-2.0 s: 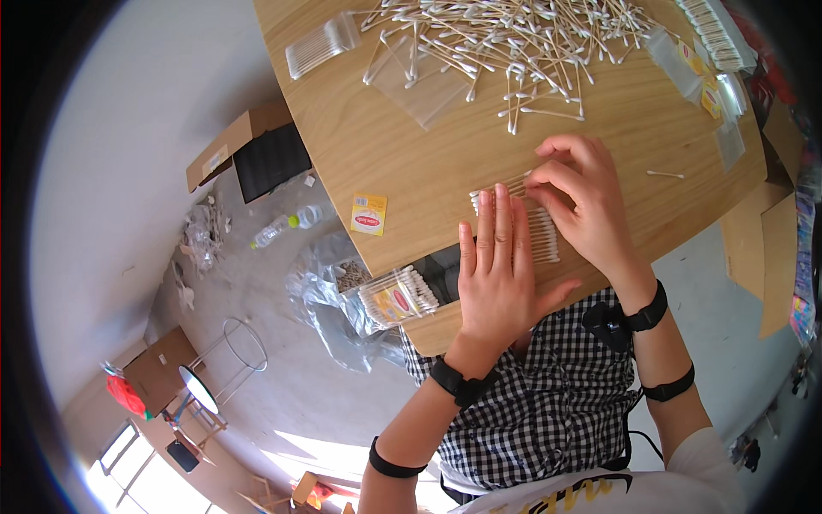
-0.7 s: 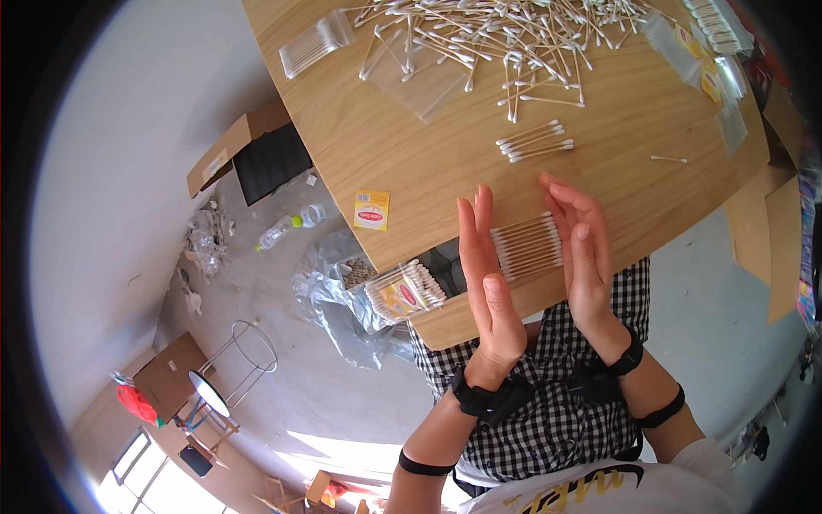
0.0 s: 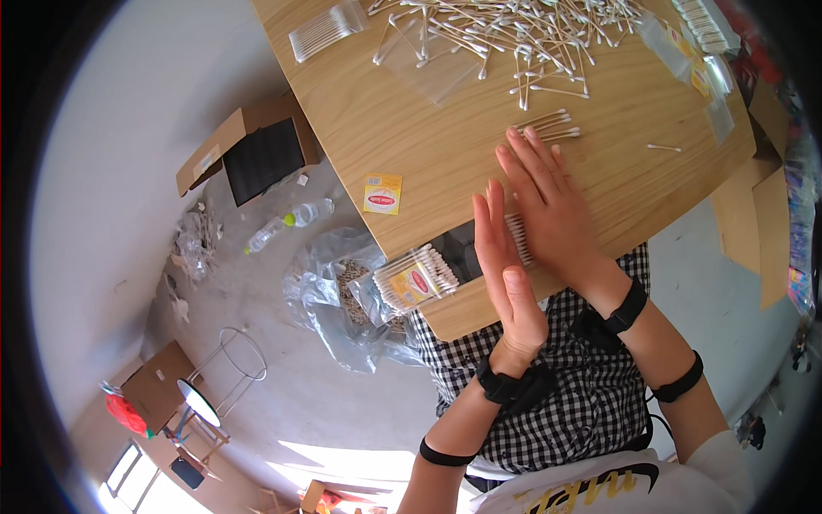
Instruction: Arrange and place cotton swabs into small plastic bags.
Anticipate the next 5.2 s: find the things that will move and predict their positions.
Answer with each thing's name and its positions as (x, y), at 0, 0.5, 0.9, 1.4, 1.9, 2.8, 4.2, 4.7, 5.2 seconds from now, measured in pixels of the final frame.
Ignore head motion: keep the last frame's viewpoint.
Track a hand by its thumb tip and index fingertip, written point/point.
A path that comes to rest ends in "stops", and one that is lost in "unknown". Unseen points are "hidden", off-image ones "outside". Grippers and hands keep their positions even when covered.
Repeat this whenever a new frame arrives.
clear bag of cotton swabs with yellow label: (414, 280) (423, 271) (430, 268) (428, 271) (421, 276) (453, 264) stops
first row of cotton swabs: (527, 238) (481, 243) (476, 244) (457, 260) hidden hidden hidden hidden hidden
small bunch of cotton swabs: (548, 127) (548, 127) (548, 127) (548, 127) (548, 127) (540, 137) (555, 172) (549, 203) hidden
second row of cotton swabs: hidden hidden hidden hidden hidden hidden (571, 123) (565, 131) (536, 185)
left hand: (510, 276)/(470, 194) (363, 261)/(351, 252) (380, 232)/(393, 246) (377, 233)/(402, 244) (379, 234)/(400, 255) (479, 233)/(463, 205) (531, 196)/(532, 181) (520, 224)/(526, 216) (586, 226)/(530, 162)
right hand: (518, 196)/(503, 147) (468, 203)/(435, 162) (468, 203)/(437, 164) (445, 223)/(410, 186) (425, 230)/(399, 190) (565, 140)/(558, 118) (578, 172)/(556, 152) (591, 135)/(585, 127) (616, 172)/(607, 144)

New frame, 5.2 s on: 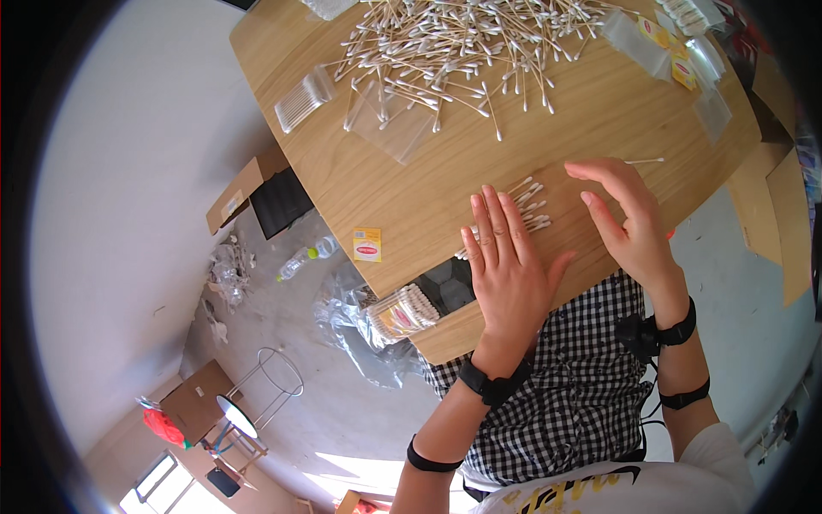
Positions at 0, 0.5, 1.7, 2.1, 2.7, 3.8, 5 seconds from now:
left hand: (568, 250)/(501, 197) (571, 260)/(504, 201) (462, 250)/(455, 246) (469, 261)/(465, 258) (451, 275)/(430, 249) (437, 228)/(415, 169) (573, 259)/(495, 195)
right hand: (586, 196)/(572, 170) (600, 209)/(590, 186) (543, 264)/(538, 257) (542, 265)/(538, 256) (670, 255)/(666, 251) (583, 172)/(539, 127) (615, 219)/(570, 160)

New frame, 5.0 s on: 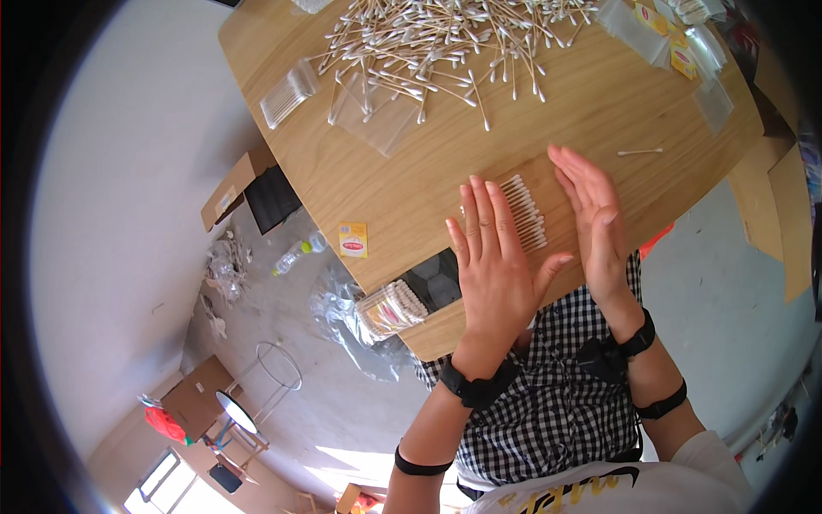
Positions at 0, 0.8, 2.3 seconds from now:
left hand: (569, 252)/(487, 185) (453, 265)/(421, 185) unknown
right hand: (614, 212)/(566, 148) (593, 206)/(530, 142) (571, 222)/(565, 238)

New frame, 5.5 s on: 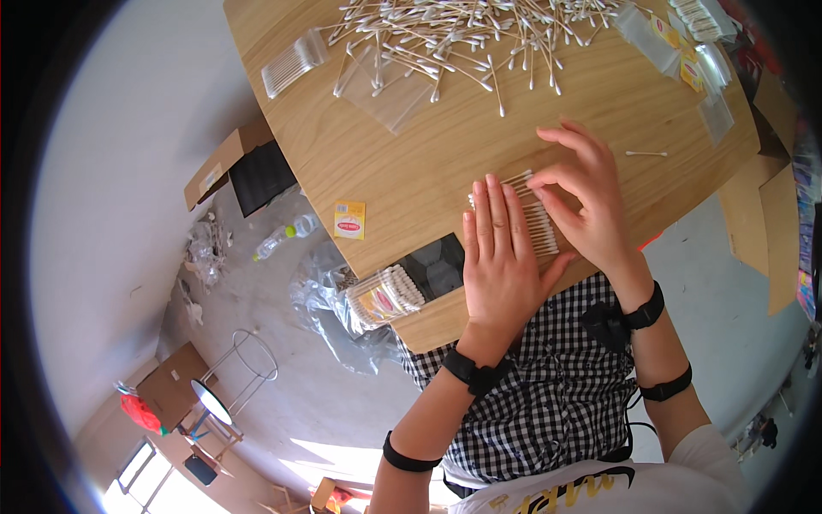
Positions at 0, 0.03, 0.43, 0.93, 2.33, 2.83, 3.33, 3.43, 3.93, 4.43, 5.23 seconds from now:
second row of cotton swabs: (524, 216) (523, 216) (525, 233) hidden (528, 233) (528, 237) (529, 240) (529, 240) (520, 240) stops
small bunch of cotton swabs: (514, 181) (513, 181) (518, 150) (518, 150) (518, 150) (518, 150) (516, 152) (516, 147) (513, 140) stops
single cotton swab: hidden hidden hidden (527, 205) (527, 205) (668, 257) hidden hidden hidden hidden hidden
single cotton swab: hidden hidden hidden hidden hidden hidden hidden (516, 162) (507, 180) (520, 157) (520, 157)
left hand: (571, 253)/(502, 189) (571, 255)/(502, 189) (564, 278)/(497, 208) unknown
right hand: (550, 186)/(544, 189) (546, 181)/(542, 184) (554, 198)/(559, 196) (557, 204)/(565, 206) (562, 245)/(569, 245) (686, 273)/(687, 266) (663, 253)/(663, 243) (648, 255)/(647, 242) (536, 204)/(537, 184) (603, 216)/(574, 173) (577, 211)/(567, 187)

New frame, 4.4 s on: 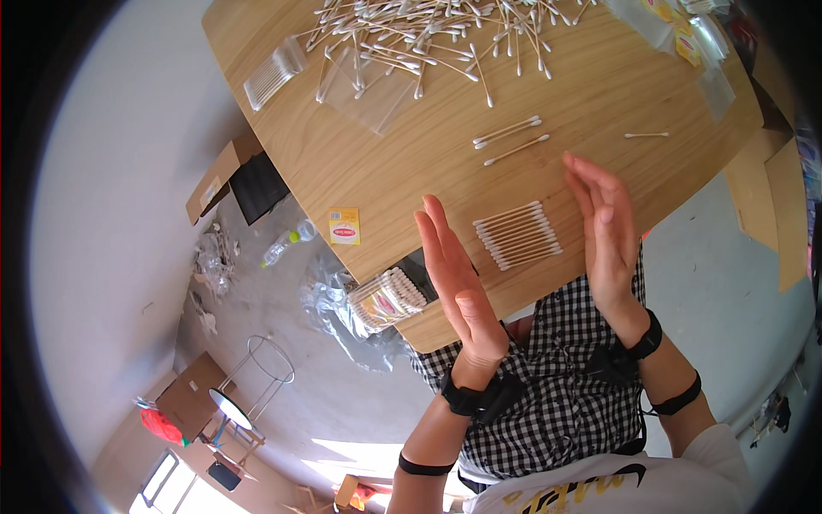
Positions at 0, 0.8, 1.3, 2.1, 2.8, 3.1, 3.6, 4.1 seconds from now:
single cotton swab: hidden hidden hidden hidden (539, 254) (602, 244) hidden hidden
left hand: (462, 299)/(415, 209) (566, 281)/(497, 212) (574, 337)/(566, 288) unknown
right hand: (608, 207)/(576, 162) (581, 201)/(570, 176) (551, 239)/(542, 235) (573, 230)/(566, 247) (563, 249)/(568, 248) (636, 257)/(641, 249) (587, 244)/(576, 242) (576, 238)/(566, 236)

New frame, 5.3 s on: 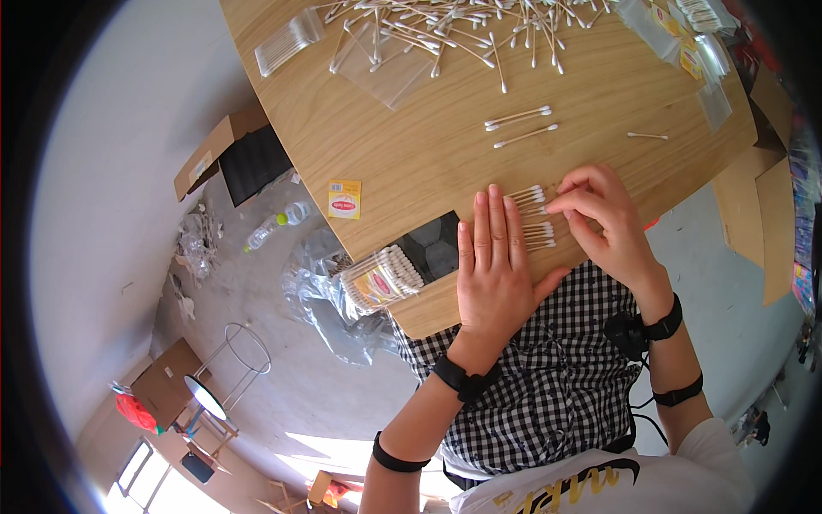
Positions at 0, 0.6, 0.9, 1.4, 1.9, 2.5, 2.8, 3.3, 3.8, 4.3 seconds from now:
clear bag of cotton swabs with yellow label: (383, 279) (383, 279) (383, 279) (383, 279) (383, 279) (383, 279) (383, 279) (383, 279) (406, 263) (410, 264)
second row of cotton swabs: hidden hidden (524, 224) (514, 225) (517, 232) (494, 240) (503, 240) (433, 241) (435, 248) hidden
single cotton swab: (525, 136) (525, 136) (525, 136) (508, 200) hidden hidden hidden hidden hidden hidden
right hand: (569, 211)/(557, 210) (566, 203)/(551, 200) (564, 169)/(552, 156) (544, 201)/(535, 185) (595, 215)/(552, 170) (498, 202)/(483, 151) (508, 194)/(478, 149) (444, 207)/(418, 160) (440, 202)/(405, 161) unknown

